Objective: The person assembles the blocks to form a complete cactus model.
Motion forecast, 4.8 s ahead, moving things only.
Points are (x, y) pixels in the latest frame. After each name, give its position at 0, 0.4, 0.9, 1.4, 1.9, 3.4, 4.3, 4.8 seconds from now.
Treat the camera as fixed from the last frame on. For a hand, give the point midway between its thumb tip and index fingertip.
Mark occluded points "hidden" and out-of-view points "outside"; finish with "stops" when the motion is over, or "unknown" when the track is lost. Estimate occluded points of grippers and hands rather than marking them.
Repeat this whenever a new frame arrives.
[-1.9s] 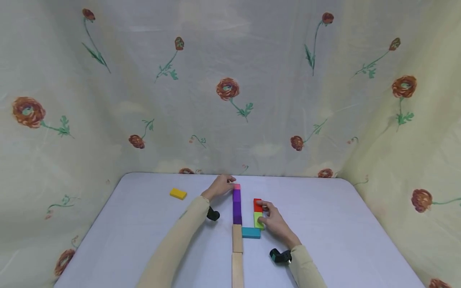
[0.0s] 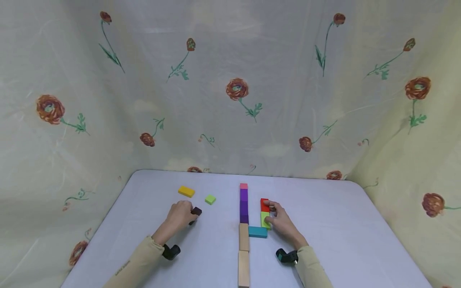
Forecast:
dark brown rectangular block: (194, 215) (194, 215) (201, 215) (216, 214) (227, 213) (232, 213) stops
left hand: (202, 211) (201, 211) (208, 210) (222, 210) (233, 208) (237, 205) (200, 186) (193, 193)

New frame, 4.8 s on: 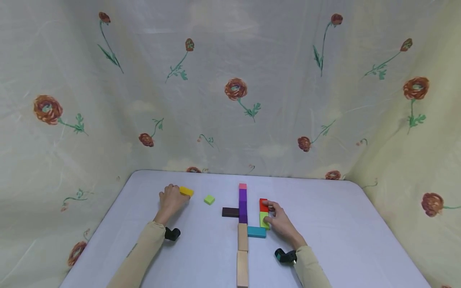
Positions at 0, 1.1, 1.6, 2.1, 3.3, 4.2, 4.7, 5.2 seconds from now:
yellow rectangular block: (186, 191) (186, 190) (191, 188) (205, 185) (223, 197) stops
left hand: (192, 192) (193, 189) (198, 186) (211, 183) (227, 194) (228, 196) stops

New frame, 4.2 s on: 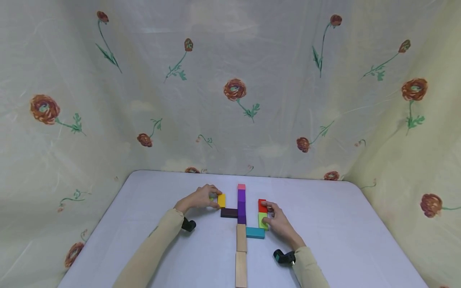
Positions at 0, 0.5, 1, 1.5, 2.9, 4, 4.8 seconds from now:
small lime green square block: (211, 199) (211, 199) (211, 199) (211, 199) (208, 200) (209, 195) (218, 190)
left hand: (227, 197) (227, 198) (227, 198) (227, 198) (214, 195) (215, 192) (223, 186)

